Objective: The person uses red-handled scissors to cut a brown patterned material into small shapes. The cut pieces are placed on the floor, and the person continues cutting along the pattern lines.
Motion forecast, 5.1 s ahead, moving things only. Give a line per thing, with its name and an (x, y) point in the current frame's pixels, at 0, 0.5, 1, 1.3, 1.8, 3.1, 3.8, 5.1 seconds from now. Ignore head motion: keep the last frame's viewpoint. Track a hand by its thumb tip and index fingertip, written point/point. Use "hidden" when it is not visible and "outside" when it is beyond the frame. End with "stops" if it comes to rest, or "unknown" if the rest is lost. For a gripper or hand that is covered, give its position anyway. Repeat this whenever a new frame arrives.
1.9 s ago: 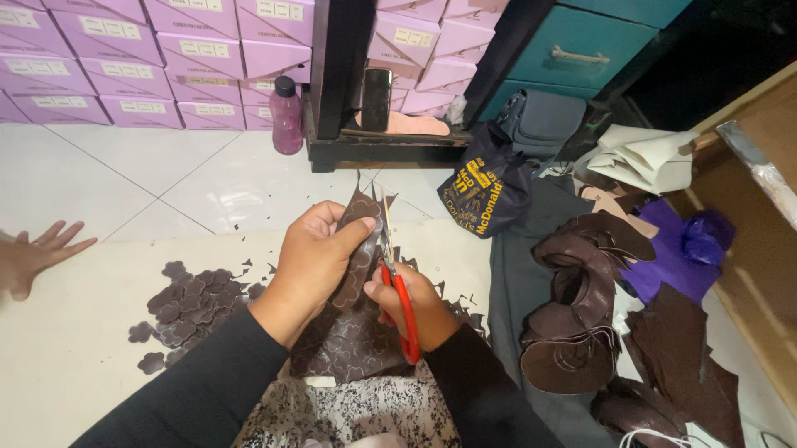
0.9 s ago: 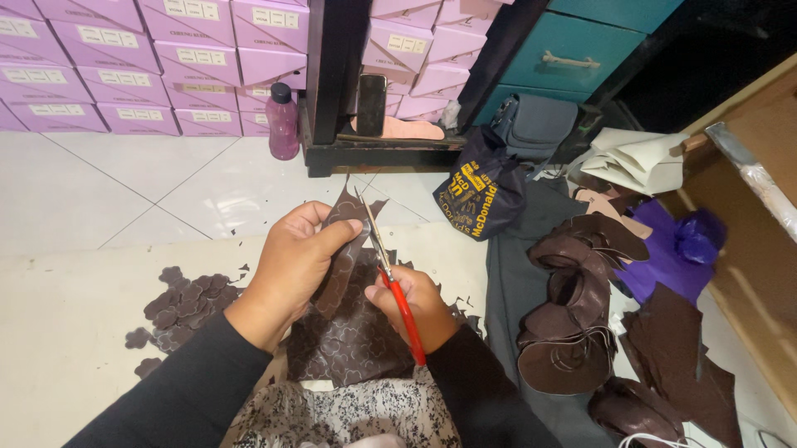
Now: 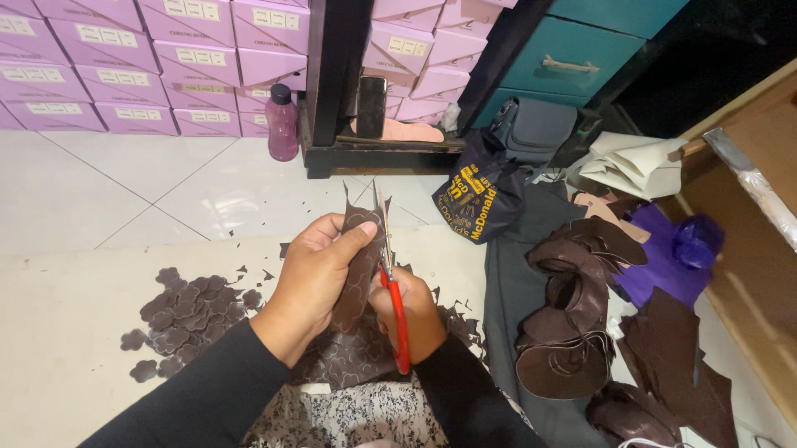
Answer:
brown flower-patterned strip: (359, 264) (340, 263) (349, 248) (361, 219) (324, 213) (307, 205) (318, 208) (322, 197)
left hand: (367, 225)/(367, 232) (358, 230)/(357, 232) (358, 226)/(337, 221) (368, 229)/(385, 253) (357, 217)/(343, 226) (348, 212)/(330, 223) (359, 219)/(338, 233) (360, 220)/(348, 220)
right hand: (372, 291)/(372, 295) (375, 295)/(388, 305) (381, 291)/(390, 304) (383, 281)/(373, 279) (365, 286)/(370, 298) (360, 283)/(370, 299) (365, 286)/(371, 297) (375, 291)/(384, 302)

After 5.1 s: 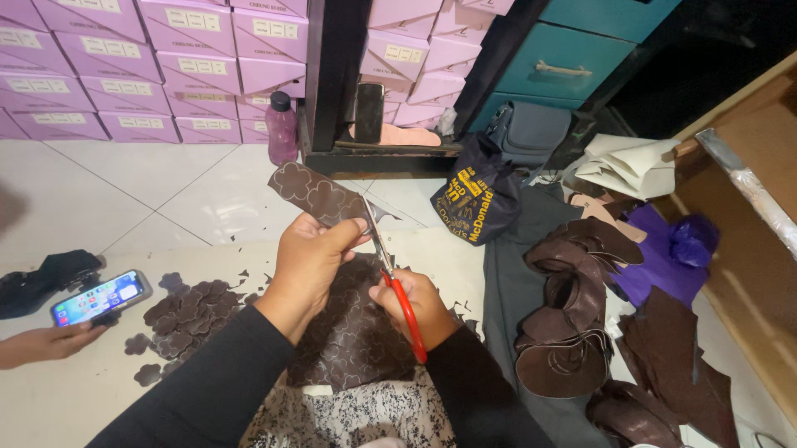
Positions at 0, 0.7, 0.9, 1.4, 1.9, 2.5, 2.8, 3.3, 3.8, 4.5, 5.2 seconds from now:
red-handled scissors: (390, 275) (422, 272) (425, 274) (420, 275) (423, 274) (395, 278) (394, 281) (395, 284) (391, 277) stops
brown flower-patterned strip: (321, 198) (370, 215) (378, 227) (376, 235) (380, 236) (359, 251) stops
left hand: (358, 219)/(347, 220) (378, 229)/(329, 195) (377, 233)/(371, 215) (365, 227)/(368, 232) (366, 228)/(371, 234) (365, 230)/(364, 239) (368, 238)/(368, 248) (368, 244)/(368, 250) (369, 234)/(374, 242) (367, 236)/(371, 245) (364, 229)/(370, 240)
right hand: (374, 289)/(384, 300) (410, 290)/(423, 298) (415, 294)/(427, 302) (411, 297)/(418, 303) (412, 294)/(423, 301) (386, 300)/(393, 301) (380, 303)/(386, 304) (380, 309)/(389, 311) (376, 291)/(381, 299) (379, 302)/(384, 306) (376, 291)/(385, 302)

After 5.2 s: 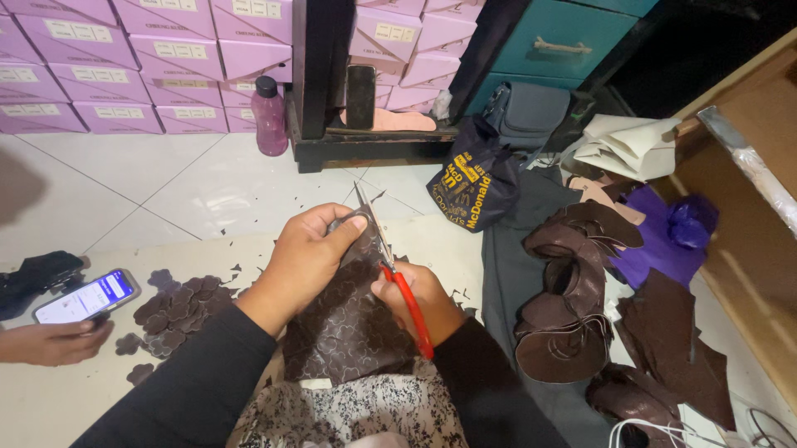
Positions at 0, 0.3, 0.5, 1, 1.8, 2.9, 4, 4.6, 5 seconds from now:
red-handled scissors: (391, 268) (392, 271) (395, 271) (426, 246) (414, 250) (395, 260) (385, 264) stops
brown flower-patterned strip: (360, 246) (354, 246) (352, 245) (377, 208) (348, 192) (321, 192) (310, 194) (305, 191) (302, 189)
left hand: (361, 221)/(367, 231) (356, 225)/(362, 231) (357, 224)/(361, 229) (380, 215)/(417, 250) (383, 210)/(374, 212) (362, 211)/(365, 209) (354, 214)/(352, 207) (351, 216)/(351, 207) (348, 215)/(346, 204)
right hand: (375, 285)/(385, 296) (379, 288)/(388, 300) (381, 286)/(389, 298) (412, 260)/(417, 278) (398, 268)/(404, 281) (380, 273)/(387, 287) (370, 276)/(379, 289) (371, 279)/(383, 294) (369, 280)/(382, 296)

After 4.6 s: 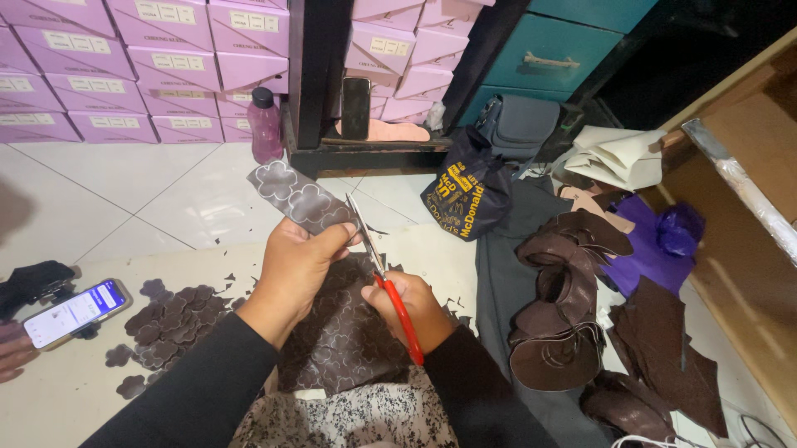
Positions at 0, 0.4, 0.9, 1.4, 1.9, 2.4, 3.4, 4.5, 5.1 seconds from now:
brown flower-patterned strip: (303, 202) (300, 200) (312, 198) (338, 176) (348, 180) (354, 181) (355, 189) (340, 205) (338, 205)
left hand: (349, 227)/(348, 218) (345, 226)/(344, 215) (347, 234)/(351, 224) (340, 220)/(341, 213) (347, 225)/(344, 211) (343, 227)/(341, 210) (345, 234)/(342, 221) (358, 243)/(361, 234) (355, 243)/(359, 234)
right hand: (368, 289)/(380, 305) (366, 291)/(379, 307) (367, 290)/(380, 305) (365, 291)/(376, 304) (368, 291)/(377, 303) (368, 294)/(379, 307) (364, 302)/(376, 306) (374, 305)/(377, 308) (375, 306)/(382, 310)

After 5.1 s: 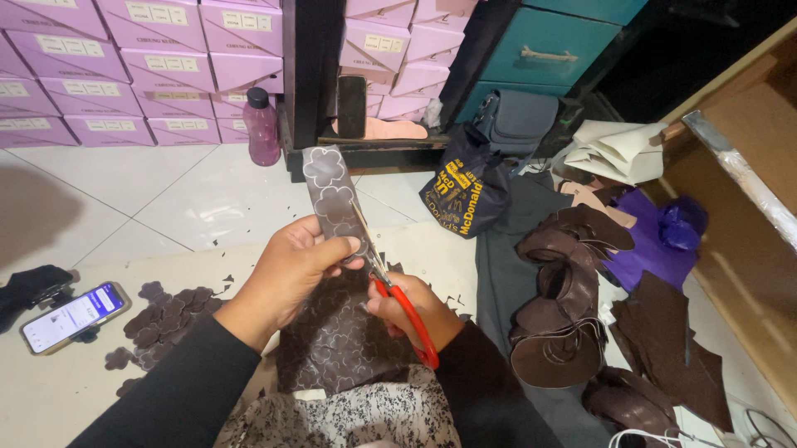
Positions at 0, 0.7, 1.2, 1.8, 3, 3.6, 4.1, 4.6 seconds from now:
brown flower-patterned strip: (335, 204) (322, 212) (324, 208) (323, 202) (352, 183) (369, 190) (369, 198) (368, 205)
left hand: (353, 242)/(356, 233) (365, 236)/(364, 238) (352, 228)/(353, 235) (345, 229)/(351, 229) (352, 232)/(363, 226) (351, 230)/(357, 230) (339, 229)/(345, 229) (335, 219)/(340, 226)
right hand: (374, 305)/(381, 309) (363, 292)/(370, 301) (368, 292)/(377, 302) (372, 295)/(379, 308) (369, 288)/(379, 299) (363, 292)/(368, 299) (365, 301)/(375, 311) (363, 298)/(378, 310)

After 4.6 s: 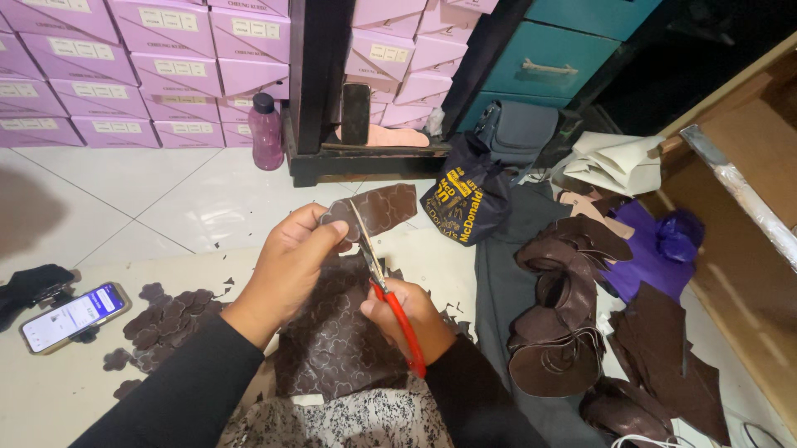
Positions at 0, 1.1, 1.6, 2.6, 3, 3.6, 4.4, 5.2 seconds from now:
brown flower-patterned strip: (371, 213) (383, 224) (383, 229) (388, 214) (379, 207) (381, 211) stops
left hand: (339, 226)/(344, 233) (345, 237)/(353, 238) (344, 236)/(350, 238) (363, 242)/(363, 241) (365, 241)/(365, 238) (366, 239)/(372, 237) stops

